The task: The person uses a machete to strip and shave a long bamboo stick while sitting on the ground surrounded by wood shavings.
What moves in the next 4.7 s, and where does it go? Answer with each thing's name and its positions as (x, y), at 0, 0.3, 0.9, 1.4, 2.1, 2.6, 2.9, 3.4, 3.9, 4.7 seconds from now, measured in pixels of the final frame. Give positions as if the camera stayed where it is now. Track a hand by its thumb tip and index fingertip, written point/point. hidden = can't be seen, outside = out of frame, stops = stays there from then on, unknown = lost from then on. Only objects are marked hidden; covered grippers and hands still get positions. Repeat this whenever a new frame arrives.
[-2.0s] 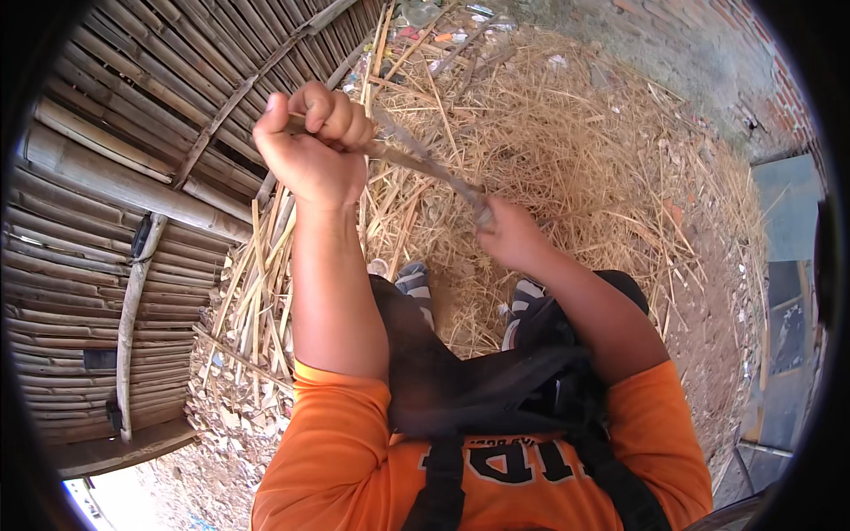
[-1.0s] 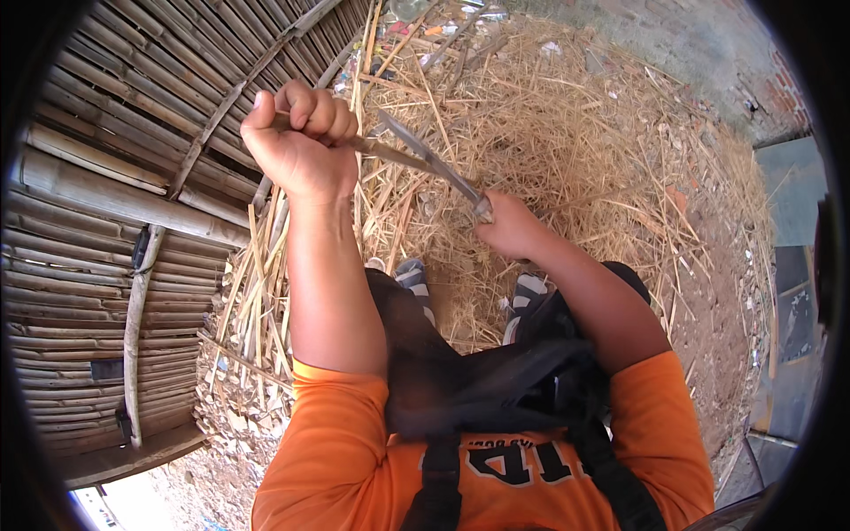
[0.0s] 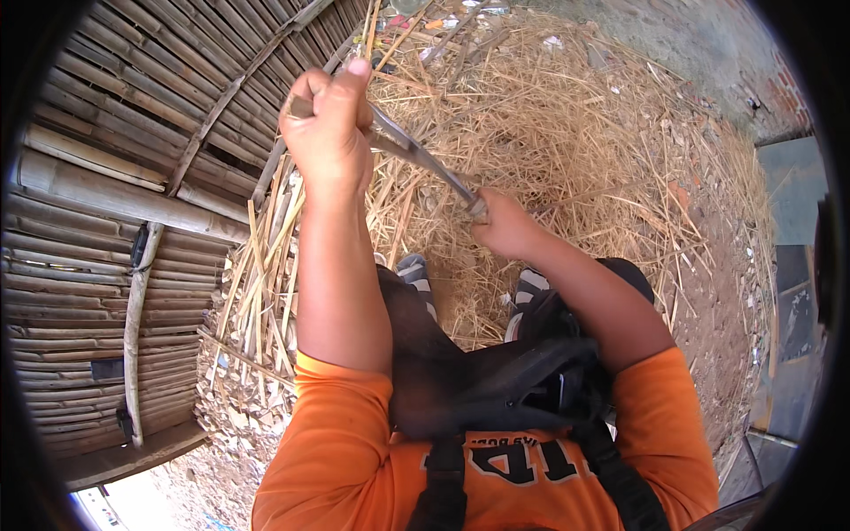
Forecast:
machete: (441, 170) (443, 162) (465, 130) (438, 146) (449, 164) (448, 166) (446, 153) (461, 140) (439, 163) (448, 165)
left hand: (352, 62)/(326, 115) (319, 73)/(294, 120) (353, 66)/(321, 118) (321, 72)/(292, 123) (348, 63)/(314, 109) (369, 64)/(338, 114) (360, 68)/(323, 115) (377, 65)/(341, 113) (336, 68)/(308, 119) (364, 85)/(321, 127)
right hand: (476, 224)/(479, 205) (481, 220)/(483, 200) (489, 202)/(489, 184) (477, 219)/(481, 196) (477, 215)/(479, 193) (475, 212)/(480, 191) (486, 214)/(490, 193) (494, 206)/(498, 187) (478, 222)/(481, 201) (488, 223)/(487, 201)

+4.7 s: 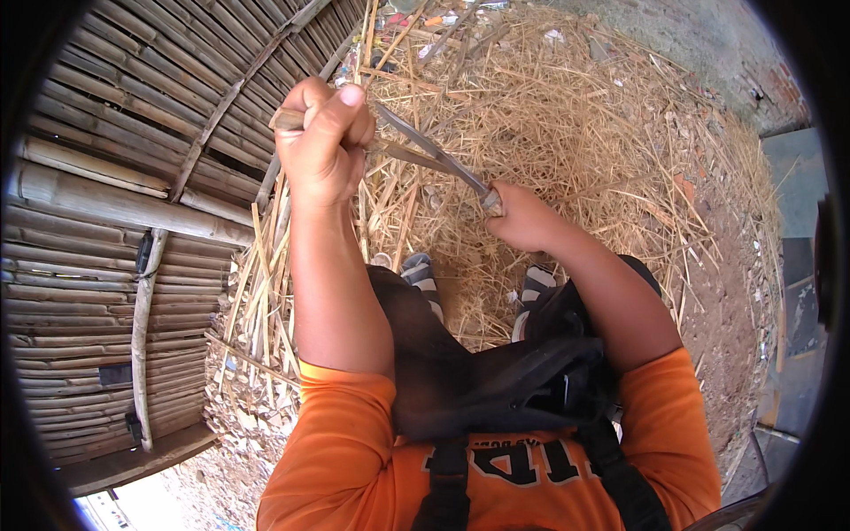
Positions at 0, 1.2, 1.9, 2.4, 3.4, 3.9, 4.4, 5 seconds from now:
machete: (449, 162) (458, 160) (463, 115) (458, 124) (449, 159) (445, 159) (465, 114) (474, 102)
dark tapered bamboo stick: (389, 149) (399, 147) (383, 144) (384, 140) (357, 147) (348, 147) (338, 157) (336, 159)
left hand: (355, 85)/(314, 130) (374, 91)/(328, 133) (345, 76)/(313, 127) (345, 74)/(312, 121) (278, 82)/(275, 133) (201, 141)/(262, 129) (115, 213)/(200, 141) (90, 231)/(187, 213)
right hand: (491, 220)/(490, 198) (491, 216)/(495, 197) (486, 192)/(490, 172) (481, 192)/(487, 177) (480, 209)/(484, 194) (476, 213)/(478, 198) (487, 179)/(490, 168) (491, 171)/(494, 155)

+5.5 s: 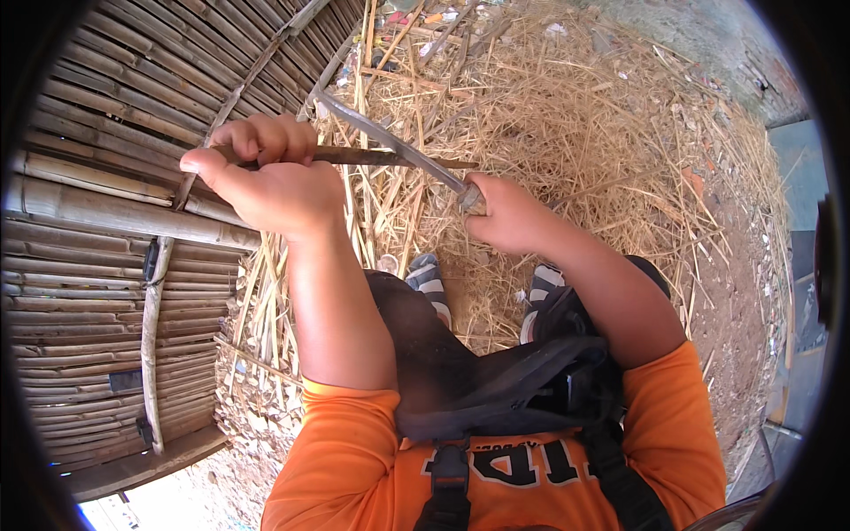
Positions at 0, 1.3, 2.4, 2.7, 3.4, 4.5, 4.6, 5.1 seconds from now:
machete: (418, 159) (443, 107) (433, 133) (466, 178) (452, 150) (483, 156) (472, 132) (475, 182)
dark tapered bamboo stick: (352, 155) (349, 151) (334, 155) (328, 158) (332, 154) (333, 154) (334, 153) (318, 152)
left hand: (171, 168)/(250, 151) (185, 141)/(257, 156) (184, 147)/(241, 161) (179, 157)/(224, 165) (200, 142)/(238, 156) (201, 140)/(241, 156) (202, 142)/(241, 155) (169, 158)/(223, 166)
right hand: (470, 221)/(470, 197) (475, 190)/(478, 170) (469, 204)/(471, 187) (490, 224)/(493, 210) (484, 202)/(487, 189) (502, 198)/(504, 186) (494, 187)/(496, 176) (504, 213)/(509, 207)

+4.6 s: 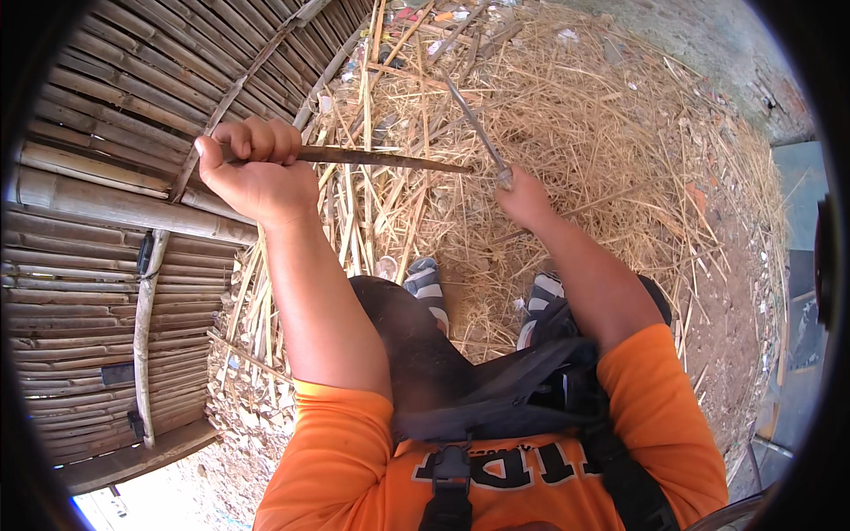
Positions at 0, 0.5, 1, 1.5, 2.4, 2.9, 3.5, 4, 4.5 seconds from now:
machete: (482, 135) (483, 187) (552, 191) (568, 187) (651, 180) (646, 171) (511, 118) (379, 143) (256, 312)
dark tapered bamboo stick: (343, 155) (326, 154) (180, 232) hidden hidden hidden hidden hidden hidden
left hand: (201, 137)/(242, 152) (164, 155)/(222, 166) unknown
right hand: (501, 194)/(504, 182) (510, 221)/(515, 215) (589, 231)/(588, 219) (602, 227)/(602, 216) (653, 216)/(657, 220) (650, 212)/(655, 213) (532, 170)/(523, 172) (449, 242)/(429, 209) (616, 167)/(607, 160)

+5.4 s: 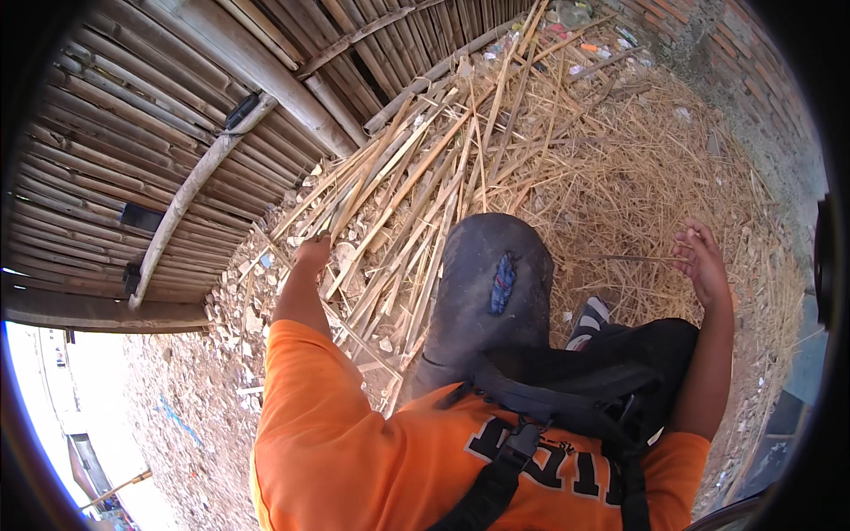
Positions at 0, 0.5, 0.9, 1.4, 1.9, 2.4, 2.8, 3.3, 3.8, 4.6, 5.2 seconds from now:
machete: (331, 218) (338, 248) (349, 218) (361, 233) (680, 142) (690, 196) (687, 201) (673, 197) (682, 165) (623, 221) (622, 154)
light flat bamboo strip: hidden (410, 249) (415, 238) (415, 238) (415, 238) (408, 227) (406, 233) (405, 238) (394, 178) (536, 197) (575, 228)
left hand: (328, 238)/(318, 236) (314, 264)/(318, 271) (348, 237)/(335, 233) (340, 260)/(345, 256) (650, 232)/(627, 168) (415, 242)/(395, 234) (398, 307)/(383, 303) (406, 322)/(394, 315) (363, 276)/(371, 272) (439, 312)/(438, 315) (481, 258)/(445, 248)
right hand: (691, 231)/(686, 222) (692, 236)/(687, 225) (691, 237)/(687, 226) (682, 233)/(675, 226) (657, 175)/(604, 177) (683, 229)/(691, 241) (684, 243)/(687, 252) (670, 242)/(676, 249) (673, 227)/(671, 222) (652, 273)/(660, 252) (635, 233)/(641, 217)

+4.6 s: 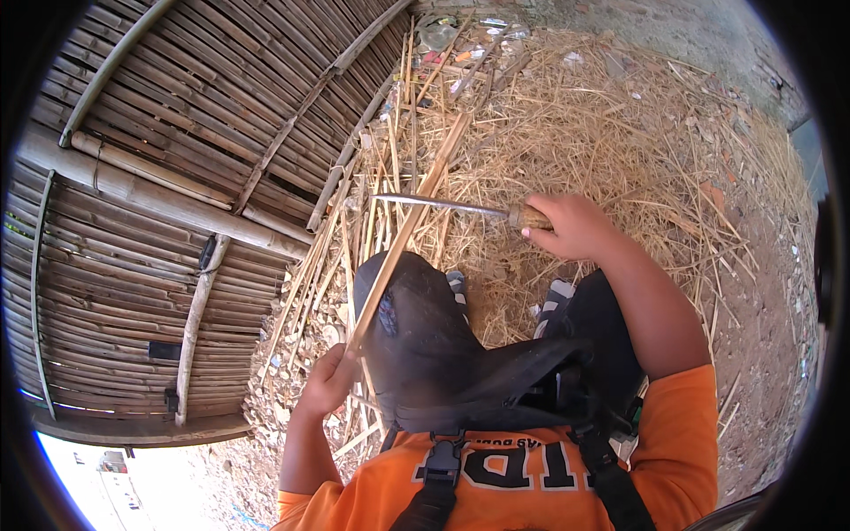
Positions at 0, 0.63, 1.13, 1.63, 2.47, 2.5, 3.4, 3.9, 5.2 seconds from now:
machete: (471, 208) (432, 157) (442, 172) (434, 159) (565, 78) (560, 78) (454, 180) (435, 204) (437, 151)
light flat bamboo strip: (406, 231) (397, 247) (397, 230) (355, 219) (372, 221) (366, 225) (393, 167) (373, 181) (386, 174)
left hand: (351, 353)/(361, 357) (342, 303)/(315, 307) (353, 249)/(312, 215) (172, 236)/(215, 191) (154, 283)/(175, 280) (154, 278)/(181, 278) (324, 114)/(343, 141) (290, 146)/(312, 160) (306, 132)/(329, 148)
right hand: (530, 234)/(532, 210) (484, 212)/(489, 194) (494, 218)/(496, 198) (489, 218)/(491, 195) (567, 136)/(577, 138) (565, 138)/(575, 141) (492, 209)/(497, 200) (462, 244)/(469, 232) (464, 204)/(466, 190)

